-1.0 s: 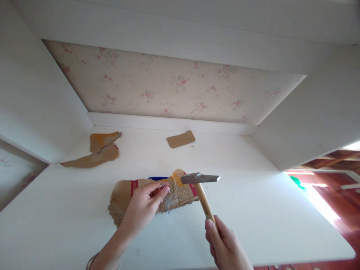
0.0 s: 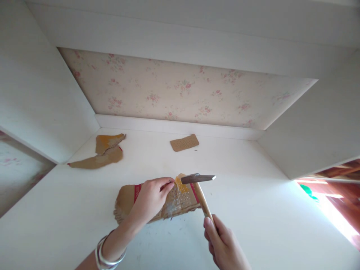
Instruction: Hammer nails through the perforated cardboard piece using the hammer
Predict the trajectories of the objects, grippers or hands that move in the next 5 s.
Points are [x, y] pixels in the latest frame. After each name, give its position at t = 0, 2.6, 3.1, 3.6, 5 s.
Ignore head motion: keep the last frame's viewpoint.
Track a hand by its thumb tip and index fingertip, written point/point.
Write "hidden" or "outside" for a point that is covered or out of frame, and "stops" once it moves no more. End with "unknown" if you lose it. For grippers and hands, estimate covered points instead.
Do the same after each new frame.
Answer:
wooden-handled hammer: [205, 205] hidden hidden [195, 202] [193, 199]
left hand: [172, 183]/[178, 186] [176, 186]/[178, 192] [177, 187]/[178, 192] [178, 191]/[176, 173] [178, 190]/[173, 169]

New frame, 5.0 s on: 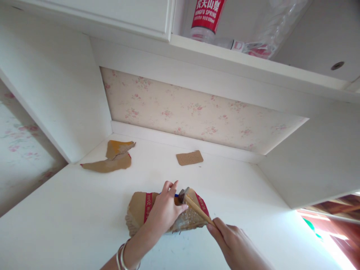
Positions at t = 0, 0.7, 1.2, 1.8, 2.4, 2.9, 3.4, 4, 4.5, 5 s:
wooden-handled hammer: [201, 214] [225, 204] [230, 215] [232, 220] [236, 228] stops
perforated cardboard with red stripes: [168, 212] [168, 212] [168, 212] [167, 214] [167, 212] [165, 212] [161, 195] [167, 159] [173, 162] [173, 166]
blue plastic basket: [177, 197] [177, 197] [177, 197] [177, 197] [177, 197] [177, 197] [177, 197] [167, 212] [170, 210] [170, 210]
left hand: [184, 204]/[181, 182] [183, 204]/[185, 192] [180, 266]/[181, 266] [178, 234]/[178, 234] [172, 232]/[171, 242] unknown
right hand: [209, 223]/[215, 239] [233, 216]/[233, 230] [238, 230]/[235, 230] [236, 229]/[236, 229] [234, 227]/[229, 222] [203, 208]/[196, 206] [207, 199]/[200, 195] [184, 202]/[180, 197] [192, 182]/[188, 180] [187, 182]/[184, 179]

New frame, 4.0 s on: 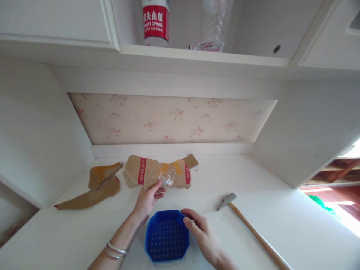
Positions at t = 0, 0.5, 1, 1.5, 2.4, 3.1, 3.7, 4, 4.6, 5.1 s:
perforated cardboard with red stripes: [157, 173] [165, 174] [166, 178] [166, 179] [169, 178] [162, 177] [167, 178] [168, 178] [163, 177] [154, 176]
blue plastic basket: [167, 237] [170, 229] stops
left hand: [164, 183]/[162, 181] [167, 181]/[167, 182] [177, 189]/[177, 192] [176, 189]/[177, 192] [175, 188]/[175, 196] [174, 187]/[175, 191] [182, 193]/[183, 195] [181, 192]/[182, 195] [178, 190]/[179, 195] [168, 183]/[168, 183]
right hand: [185, 217]/[180, 212] [189, 191]/[186, 190] [184, 193]/[180, 190] [183, 195]/[181, 191] [181, 200]/[179, 196] [190, 194]/[191, 193] [185, 195]/[181, 196] [185, 197]/[181, 199] [185, 200]/[182, 201] [185, 196]/[182, 199]

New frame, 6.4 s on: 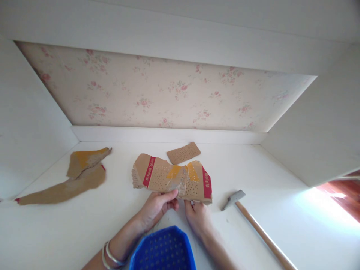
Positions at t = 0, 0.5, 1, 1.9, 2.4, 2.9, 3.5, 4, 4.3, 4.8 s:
perforated cardboard with red stripes: [172, 178] [175, 179] [178, 181] [176, 180] [178, 179] [180, 181] [177, 179] [176, 178] [151, 170] [165, 175]
left hand: [178, 191]/[179, 192] [180, 193]/[180, 195] [181, 195]/[182, 199] [179, 191]/[181, 199] [181, 193]/[182, 201] [181, 195]/[182, 201] [174, 184]/[179, 190] [177, 185]/[179, 188] [168, 178]/[169, 190] [182, 192]/[182, 194]

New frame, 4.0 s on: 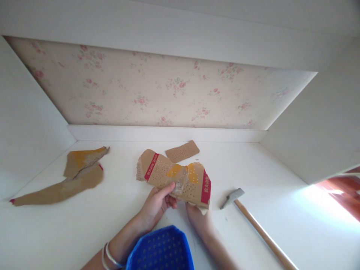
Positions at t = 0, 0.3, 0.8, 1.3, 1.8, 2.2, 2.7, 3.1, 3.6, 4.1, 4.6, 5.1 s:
perforated cardboard with red stripes: [174, 177] [149, 169] [163, 174] [162, 173] [138, 169] [142, 168] [149, 168] [172, 179] [175, 185] [175, 186] [176, 188] [173, 186]
small metal nail: hidden hidden hidden hidden [191, 180] [184, 184] [182, 190] stops
left hand: [175, 184]/[178, 187] [167, 177]/[168, 189] [180, 191]/[181, 193] [176, 188]/[176, 205] [153, 171]/[156, 186] [158, 172]/[158, 189] [164, 176]/[165, 187] [172, 186]/[174, 187] [172, 187]/[173, 189] [172, 186]/[174, 189] [173, 188]/[174, 194] [168, 185]/[168, 188]

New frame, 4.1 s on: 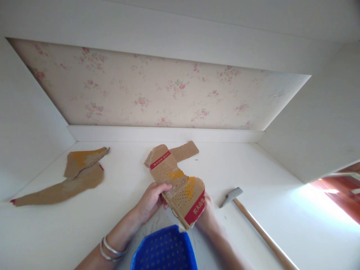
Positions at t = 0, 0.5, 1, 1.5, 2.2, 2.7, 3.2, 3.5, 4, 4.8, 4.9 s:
perforated cardboard with red stripes: [175, 185] [177, 187] [173, 186] [175, 188] [169, 176] [157, 169] [164, 173] [176, 182] [173, 180] [163, 171] [151, 167]
small metal nail: hidden hidden hidden hidden [191, 161] [186, 186] hidden hidden hidden hidden [183, 190]
left hand: [173, 185]/[174, 188] [174, 188]/[175, 193] [169, 185]/[168, 187] [172, 187]/[171, 193] [166, 179]/[162, 185] [158, 173]/[153, 181] [166, 177]/[162, 184] [173, 185]/[172, 192] [172, 183]/[171, 193] [165, 176]/[164, 184] [156, 172]/[156, 178]
right hand: [185, 198]/[183, 202] [184, 200]/[182, 199] [202, 183]/[198, 181] [188, 191]/[180, 183] [202, 167]/[193, 164] [191, 191]/[185, 193] [190, 193]/[183, 193] [182, 200]/[181, 189] [195, 189]/[191, 185] [214, 189]/[210, 185] [212, 189]/[207, 185]

